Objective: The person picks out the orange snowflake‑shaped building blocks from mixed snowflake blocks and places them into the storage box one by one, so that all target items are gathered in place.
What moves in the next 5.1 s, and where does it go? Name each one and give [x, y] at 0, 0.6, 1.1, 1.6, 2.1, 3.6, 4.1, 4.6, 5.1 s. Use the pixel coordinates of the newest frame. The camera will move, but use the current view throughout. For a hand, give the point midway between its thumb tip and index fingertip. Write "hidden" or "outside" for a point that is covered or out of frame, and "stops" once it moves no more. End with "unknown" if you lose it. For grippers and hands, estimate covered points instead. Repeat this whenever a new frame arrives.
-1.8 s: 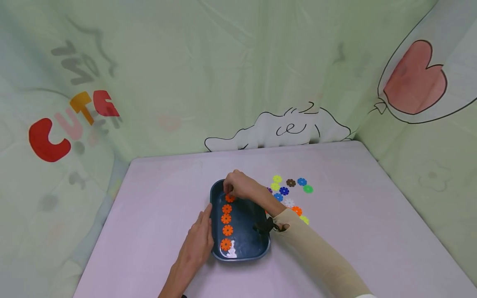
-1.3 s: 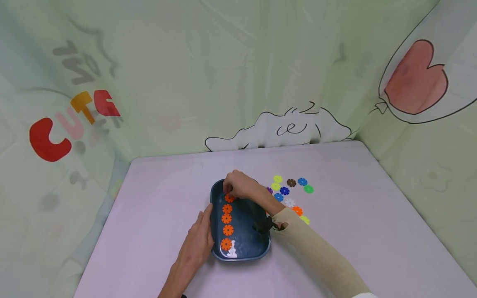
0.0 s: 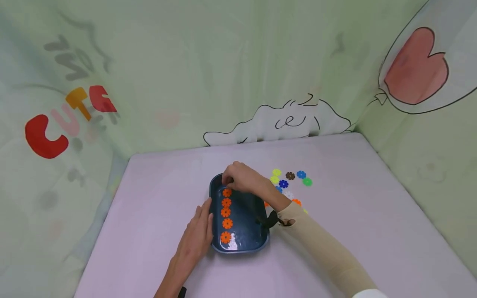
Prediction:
right hand: [236, 186] [242, 183] [264, 173] [305, 177] [318, 193] [307, 208] stops

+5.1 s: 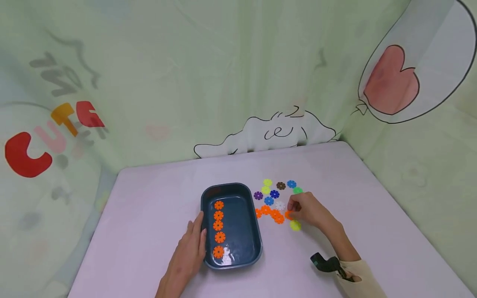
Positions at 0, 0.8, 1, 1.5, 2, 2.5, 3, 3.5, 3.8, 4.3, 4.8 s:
orange snowflake block: [289, 215] [273, 196] [267, 195] [248, 192] [234, 208] [227, 223] [230, 237] [235, 244] stops
right hand: [300, 215] [284, 197] [280, 195] [261, 192] [244, 207] [236, 219] [237, 232] [240, 240] stops

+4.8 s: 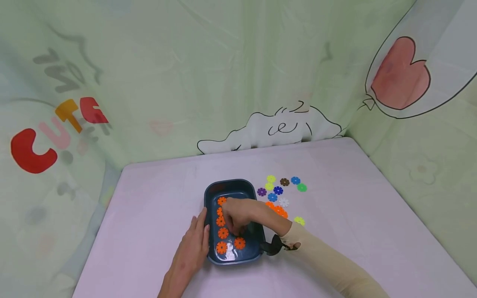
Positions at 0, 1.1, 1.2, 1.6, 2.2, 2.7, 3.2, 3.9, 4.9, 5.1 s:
orange snowflake block: [279, 210] [279, 210] [279, 210] [279, 210] [279, 210] [279, 211] [278, 210] [278, 211] [271, 204] [267, 203]
right hand: [244, 234] [266, 197] [270, 195] [286, 201] [289, 212] [290, 215] [291, 217] [291, 217] [282, 206] [278, 205]

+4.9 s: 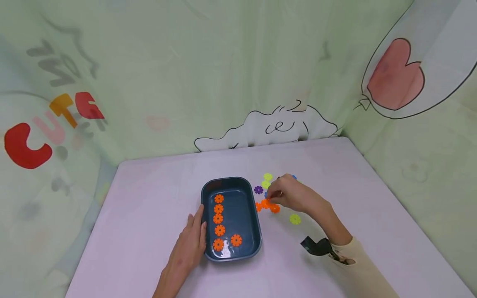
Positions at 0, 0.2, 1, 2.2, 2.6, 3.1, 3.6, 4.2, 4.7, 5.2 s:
orange snowflake block: [268, 202] [265, 200] [239, 199] [222, 207] [227, 212] [231, 218] [234, 222] [237, 224] stops
right hand: [279, 203] [275, 203] [248, 199] [231, 205] [235, 210] [238, 215] [240, 220] [242, 222] [242, 219] [241, 214]

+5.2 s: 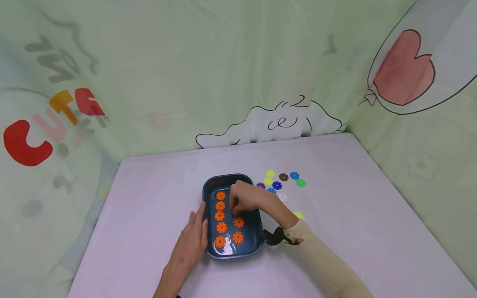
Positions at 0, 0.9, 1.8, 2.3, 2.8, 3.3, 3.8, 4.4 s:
orange snowflake block: [278, 205] [278, 205] [278, 205] [276, 205] [277, 206] [278, 206] [277, 207] [273, 195]
right hand: [242, 212] [279, 194] [286, 207] [287, 207] [288, 207] [288, 208] [287, 209] [283, 197]

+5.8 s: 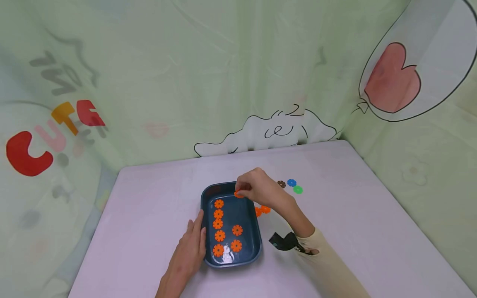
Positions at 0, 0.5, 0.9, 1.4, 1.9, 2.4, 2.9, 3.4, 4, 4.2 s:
orange snowflake block: [238, 195] [231, 198] [227, 202] [228, 206] [230, 211] [234, 216] [237, 219] stops
right hand: [249, 194] [240, 198] [236, 201] [236, 205] [238, 209] [241, 214] [244, 215] [244, 215] [242, 212] [240, 206]

